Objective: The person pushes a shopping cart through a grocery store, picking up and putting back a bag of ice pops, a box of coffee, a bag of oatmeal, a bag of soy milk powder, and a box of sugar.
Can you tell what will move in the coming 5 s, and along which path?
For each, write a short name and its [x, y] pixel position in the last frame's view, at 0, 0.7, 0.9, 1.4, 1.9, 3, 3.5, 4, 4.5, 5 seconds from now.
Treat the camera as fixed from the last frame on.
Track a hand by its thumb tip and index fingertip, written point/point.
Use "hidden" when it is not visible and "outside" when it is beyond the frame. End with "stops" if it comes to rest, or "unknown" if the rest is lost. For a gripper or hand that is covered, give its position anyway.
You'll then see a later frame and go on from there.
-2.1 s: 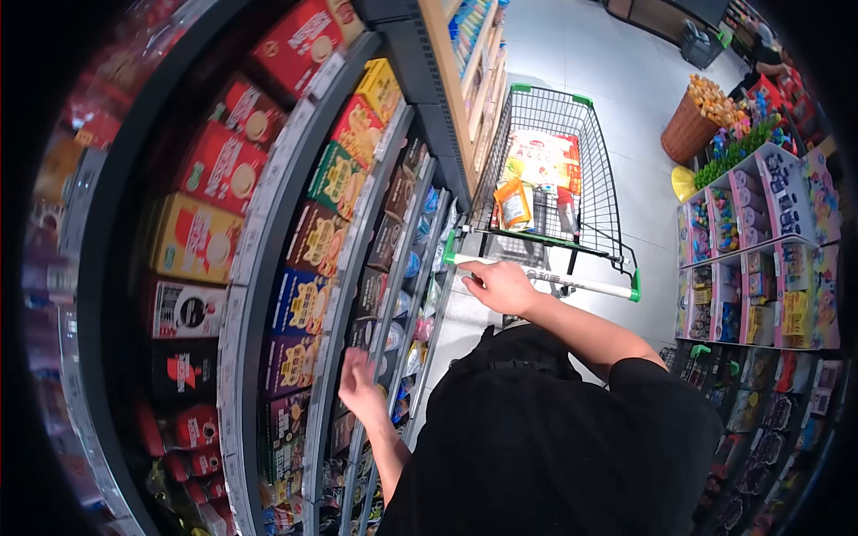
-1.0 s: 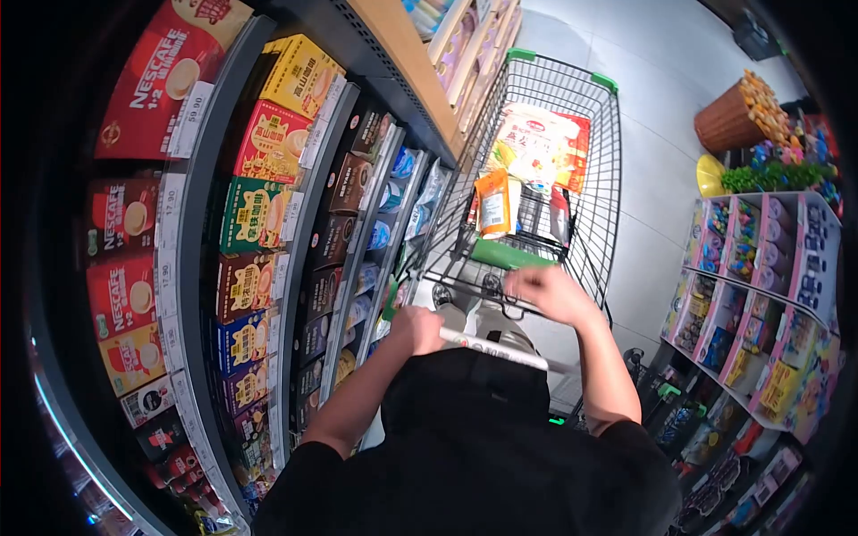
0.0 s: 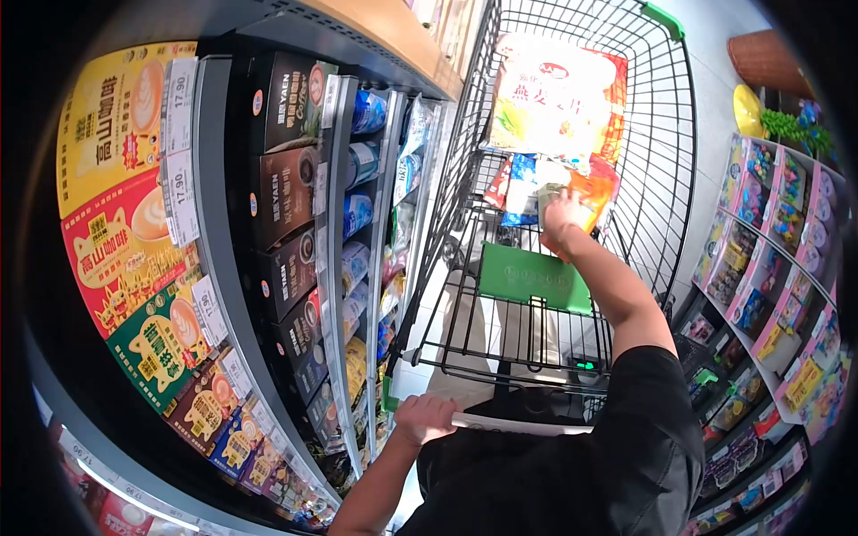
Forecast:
wire shopping cart with green trim: [552, 214] [554, 215] [551, 210] [562, 203] [552, 288] stops
dark red Nescafe coffee box: [499, 185] [503, 169] [513, 173] [536, 263] outside outside hidden hidden hidden hidden
left hand: [452, 402]/[441, 417] [453, 401]/[441, 418] [451, 402]/[440, 417] [449, 410]/[448, 410] [370, 528]/[341, 481] outside unknown
right hand: [549, 219]/[552, 210] [486, 186]/[487, 172] [492, 194]/[493, 185] [566, 212]/[555, 199] outside/[413, 484] unknown

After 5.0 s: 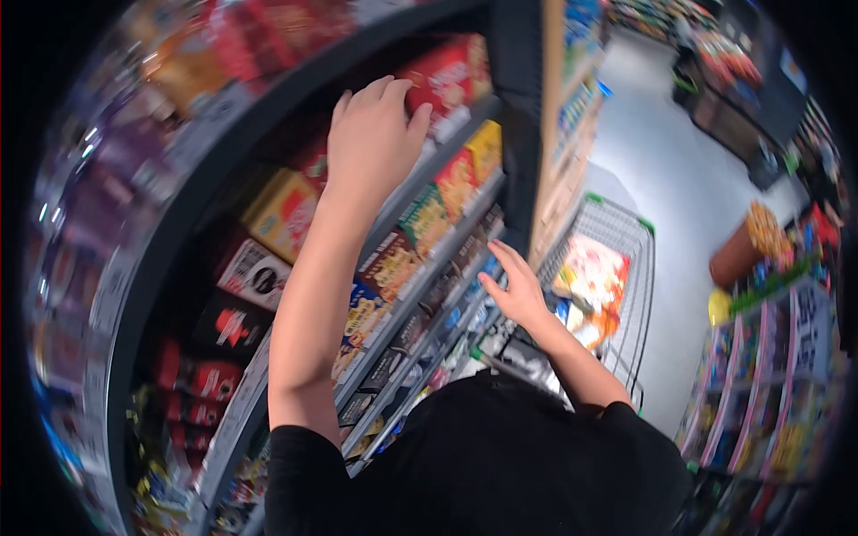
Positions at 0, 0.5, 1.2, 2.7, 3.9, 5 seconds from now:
wire shopping cart with green trim: [587, 295] [599, 304] [605, 296] [555, 367] [468, 516] outside
left hand: [424, 106]/[403, 81] [514, 362]/[499, 363] [521, 341]/[510, 346] [470, 411]/[464, 410] [393, 528]/[390, 521] outside
right hand: [484, 276]/[493, 242] [591, 403]/[594, 411] [590, 389]/[587, 397] [548, 459]/[547, 466] outside outside

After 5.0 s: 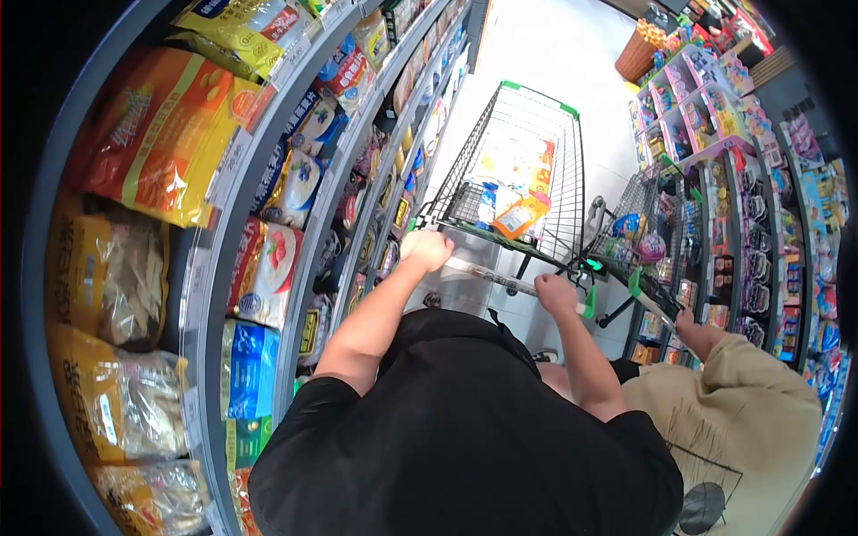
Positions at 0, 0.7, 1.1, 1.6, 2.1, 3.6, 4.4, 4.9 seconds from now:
wire shopping cart with green trim: [516, 185] [501, 264] [476, 307] [463, 311] [490, 230] [506, 145] stops
blue and white Quaker oatmeal bag: [495, 202] [495, 202] [495, 202] [495, 202] [476, 246] [455, 166] [378, 213] [353, 222]
left hand: [450, 242]/[439, 249] [420, 333]/[413, 333] [399, 381]/[393, 379] [386, 389]/[380, 389] [411, 337]/[403, 343] [420, 160]/[446, 187] [346, 209]/[360, 205] [349, 232]/[349, 217]
right hand: [541, 279]/[541, 285] [515, 363]/[518, 362] [493, 408]/[496, 404] [481, 415]/[485, 417] [477, 251]/[479, 251] [480, 218]/[481, 209] [389, 215]/[386, 203] [376, 194]/[379, 208]

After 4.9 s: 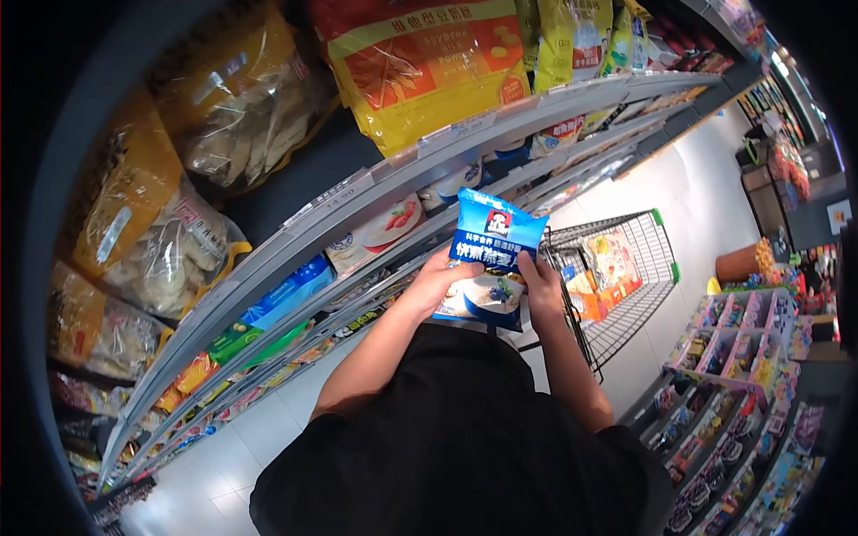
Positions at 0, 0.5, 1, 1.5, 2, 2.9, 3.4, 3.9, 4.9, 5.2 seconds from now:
wire shopping cart with green trim: [603, 281] [603, 281] [603, 281] [603, 281] [603, 281] [603, 281] [630, 274] [620, 282] [572, 325] [544, 353]
blue and white Quaker oatmeal bag: [489, 260] [551, 221] [558, 210] [530, 143] [502, 146] [510, 152] [514, 142] stops
left hand: [482, 267]/[487, 250] [563, 309]/[569, 250] [573, 258]/[547, 211] [536, 161]/[526, 148] [488, 140]/[477, 126] [513, 202]/[511, 193] [562, 264]/[562, 254] [551, 269]/[534, 263] [481, 324]/[469, 317] [446, 365]/[437, 357]
right hand: [520, 252]/[510, 261] [550, 209]/[513, 207] [585, 192]/[569, 195] [568, 133]/[556, 132] [518, 140]/[541, 115] [494, 170]/[518, 135] [577, 328]/[592, 306] [583, 351]/[573, 365] [519, 407]/[516, 409] [490, 439]/[487, 442]

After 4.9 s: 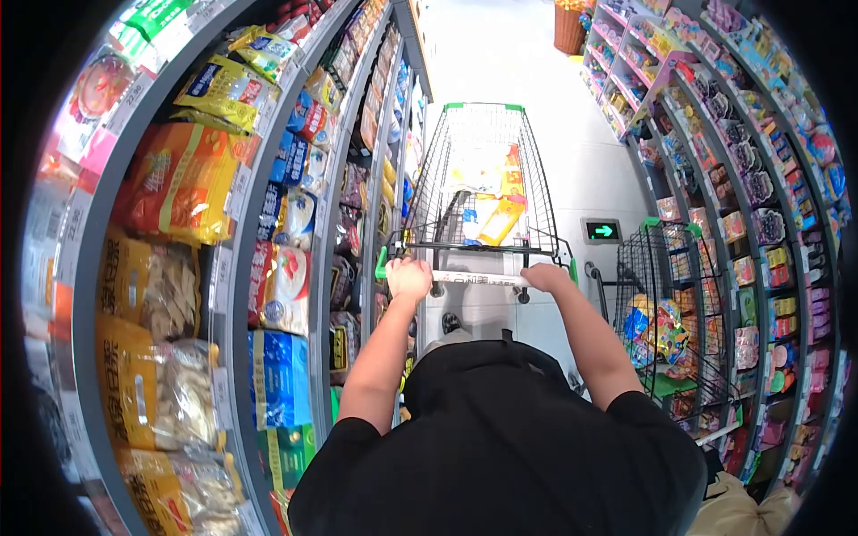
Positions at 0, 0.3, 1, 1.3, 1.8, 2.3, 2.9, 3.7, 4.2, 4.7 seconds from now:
wire shopping cart with green trim: [485, 190] [490, 223] [497, 313] [499, 358] [499, 416] [502, 471] [484, 521] [478, 529] [479, 509] [481, 467]
large pale pink oat cereal bag: [480, 166] [480, 166] [480, 166] [480, 166] [480, 166] [480, 166] [480, 166] [480, 166] [480, 166] [480, 389]
left hand: [423, 261]/[417, 270] [437, 310]/[431, 315] [452, 424]/[445, 423] [450, 470]/[444, 467] [448, 515]/[443, 509] outside outside outside outside outside
right hand: [525, 273]/[533, 278] [537, 315]/[546, 321] [557, 414]/[560, 408] [552, 458]/[556, 452] [538, 505]/[543, 495] outside/[540, 535] outside outside [511, 525]/[515, 521] [491, 421]/[501, 419]

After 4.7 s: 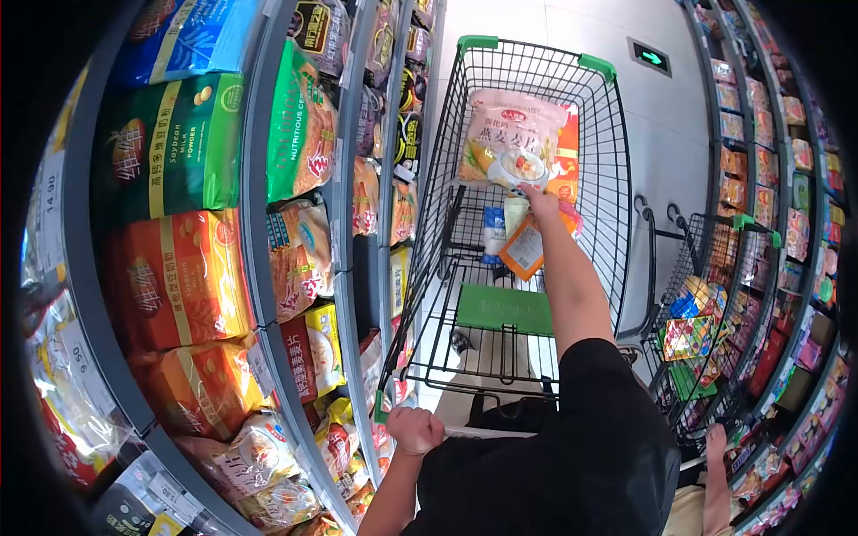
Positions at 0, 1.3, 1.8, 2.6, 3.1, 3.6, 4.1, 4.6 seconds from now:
wire shopping cart with green trim: [516, 221] [406, 373] stops
large pale pink oat cereal bag: [511, 141] [364, 383] [421, 417] [328, 366] [325, 453] [315, 495] [310, 503] [307, 518]
left hand: [433, 416]/[428, 425] outside/[314, 515] outside [322, 533]/[310, 506] [299, 527]/[297, 509] [298, 515]/[297, 509] [291, 504]/[291, 496] [294, 500]/[293, 493]
right hand: [523, 186]/[535, 193] outside/[437, 508] [392, 445]/[356, 433] [253, 485]/[264, 456] [275, 510]/[274, 496] [274, 492]/[266, 483] [275, 488]/[268, 480] [274, 499]/[268, 490]

